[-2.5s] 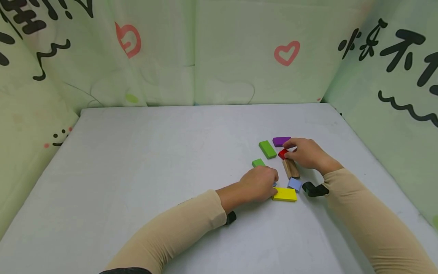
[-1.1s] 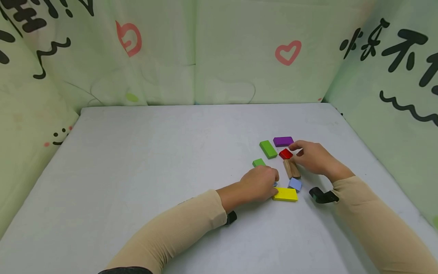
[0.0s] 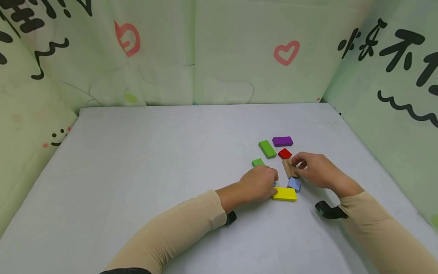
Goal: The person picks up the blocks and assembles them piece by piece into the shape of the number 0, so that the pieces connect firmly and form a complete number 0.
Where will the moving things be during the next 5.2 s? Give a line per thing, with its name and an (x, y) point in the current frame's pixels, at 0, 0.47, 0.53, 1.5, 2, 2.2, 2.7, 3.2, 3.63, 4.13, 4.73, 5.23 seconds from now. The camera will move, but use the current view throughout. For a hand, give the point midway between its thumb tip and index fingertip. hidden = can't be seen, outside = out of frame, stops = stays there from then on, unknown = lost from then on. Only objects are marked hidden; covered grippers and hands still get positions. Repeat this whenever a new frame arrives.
small green square block: (258, 163) (258, 163) (258, 163) (258, 163) (258, 163) (258, 163) (260, 164) (261, 163) (261, 163) (256, 159) (251, 154) hidden
left hand: (281, 185) (281, 185) (281, 185) (281, 184) (272, 166) (267, 163) (266, 162) (269, 162) (269, 162) (263, 157) (258, 152) (267, 149)

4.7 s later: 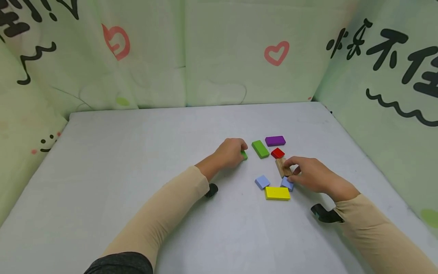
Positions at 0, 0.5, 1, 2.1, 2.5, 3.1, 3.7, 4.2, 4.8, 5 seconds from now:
long green rectangular block: (260, 149) (260, 149) (261, 149) (263, 148) (262, 148) (263, 157) (262, 163) stops
left hand: (251, 152) (260, 149) (265, 146) (267, 147) (266, 148) (268, 154) (265, 160) stops

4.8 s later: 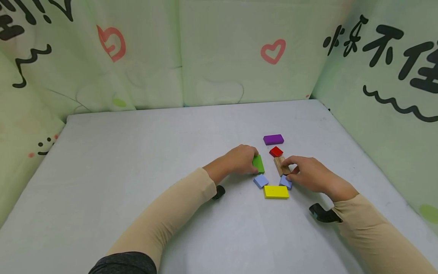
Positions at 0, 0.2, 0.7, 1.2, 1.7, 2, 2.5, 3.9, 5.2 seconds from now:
left hand: (263, 163) (263, 163) (263, 163) (263, 163) (263, 163) (264, 164) (263, 163) (247, 151) (249, 146)

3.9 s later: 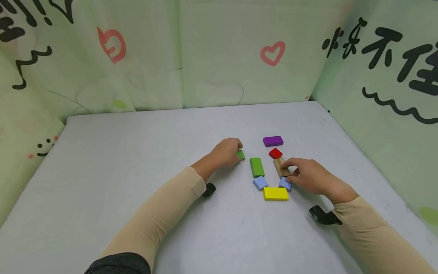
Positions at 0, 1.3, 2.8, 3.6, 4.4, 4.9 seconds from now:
small green square block: (240, 155) (245, 152) (253, 151) (256, 152) stops
left hand: (247, 153) (248, 147) (256, 147) (259, 147) stops

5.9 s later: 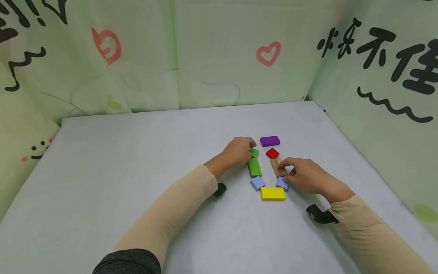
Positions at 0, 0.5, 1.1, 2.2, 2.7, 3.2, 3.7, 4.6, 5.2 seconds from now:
purple rectangular block: (270, 141) (270, 141) (270, 141) (270, 141) (270, 141) (270, 141) (268, 141) (259, 144) (258, 145)
left hand: (258, 149) (259, 152) (264, 160) (265, 173) stops
right hand: (284, 173) (284, 173) (284, 173) (284, 172) (285, 165) (279, 140) (274, 138) (265, 142) (264, 144)

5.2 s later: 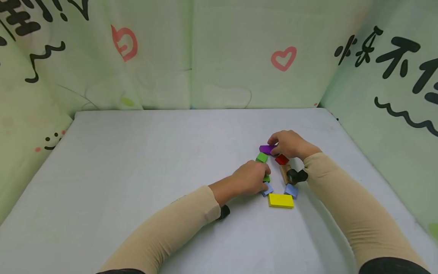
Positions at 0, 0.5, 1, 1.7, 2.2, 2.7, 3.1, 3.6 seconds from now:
left hand: (274, 180) (274, 180) (274, 180) (274, 180) (273, 179) (274, 180) (273, 178) (262, 158)

